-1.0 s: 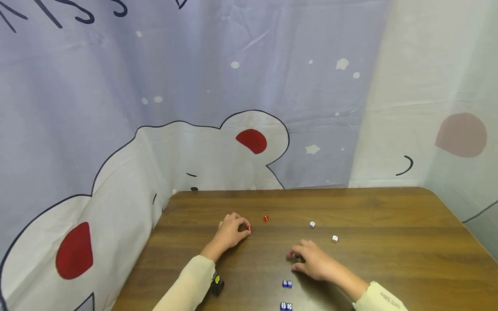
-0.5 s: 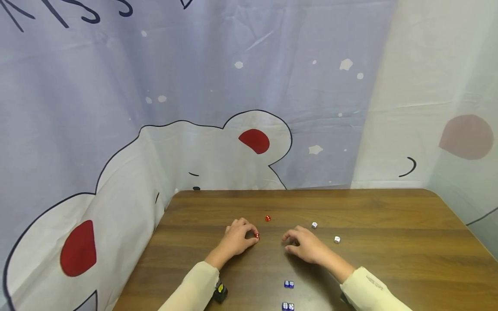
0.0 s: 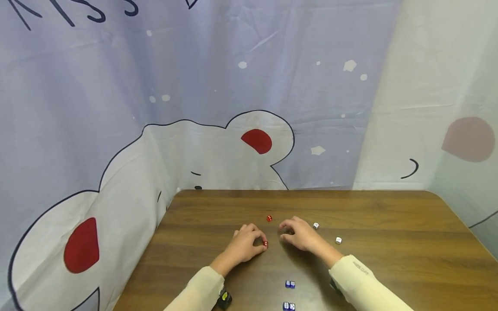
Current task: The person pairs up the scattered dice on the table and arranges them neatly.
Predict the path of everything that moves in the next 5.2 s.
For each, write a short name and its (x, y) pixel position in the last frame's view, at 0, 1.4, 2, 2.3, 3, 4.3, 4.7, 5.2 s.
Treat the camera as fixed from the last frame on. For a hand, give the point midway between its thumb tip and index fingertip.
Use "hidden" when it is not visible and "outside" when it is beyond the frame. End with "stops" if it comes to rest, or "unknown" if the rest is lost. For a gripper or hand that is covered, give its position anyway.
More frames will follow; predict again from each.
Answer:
red die: (265, 244) (282, 261) (286, 265) stops
red die: (269, 218) (270, 217) (269, 218) (271, 219) (277, 228) (287, 244) (290, 250) (293, 257)
left hand: (264, 245) (280, 262) (283, 265) stops
right hand: (278, 231) (267, 218) (266, 218) (268, 220) (274, 229) (286, 244) (289, 251) (291, 258)

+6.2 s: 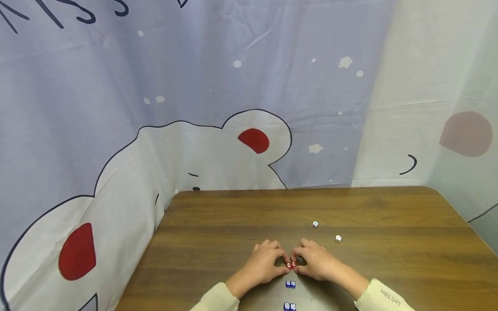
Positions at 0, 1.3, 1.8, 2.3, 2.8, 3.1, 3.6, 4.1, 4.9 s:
white die: (338, 238) (338, 238) (338, 238) (338, 238) (338, 238) (338, 238) (338, 238) (333, 240) (319, 244)
right hand: (291, 266) (304, 246) (315, 236) (327, 234) (334, 236) (334, 237) (334, 239) (330, 241) (316, 246)

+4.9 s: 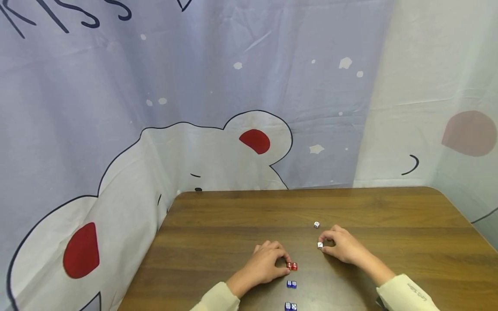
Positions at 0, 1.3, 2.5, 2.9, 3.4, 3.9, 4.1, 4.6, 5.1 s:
white die: (320, 244) (300, 256) stops
white die: (317, 225) (317, 225) (317, 225) (317, 225) (317, 225) (317, 224) (316, 224) (300, 225) (291, 234)
left hand: (286, 265) (287, 266) (291, 226) (300, 222) (309, 221) (313, 224) (311, 224) (297, 226) (288, 233)
right hand: (317, 246) (298, 256) stops

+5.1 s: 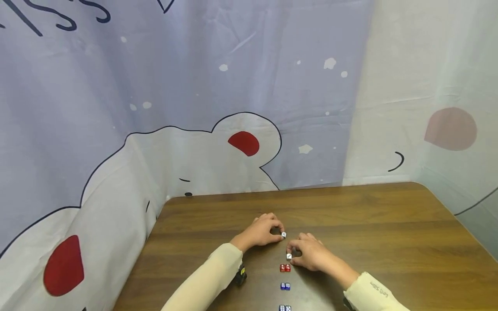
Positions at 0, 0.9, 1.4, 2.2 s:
white die: (283, 235) (278, 243) (278, 248) (279, 250)
left hand: (280, 235) (275, 243) (274, 247) (276, 250)

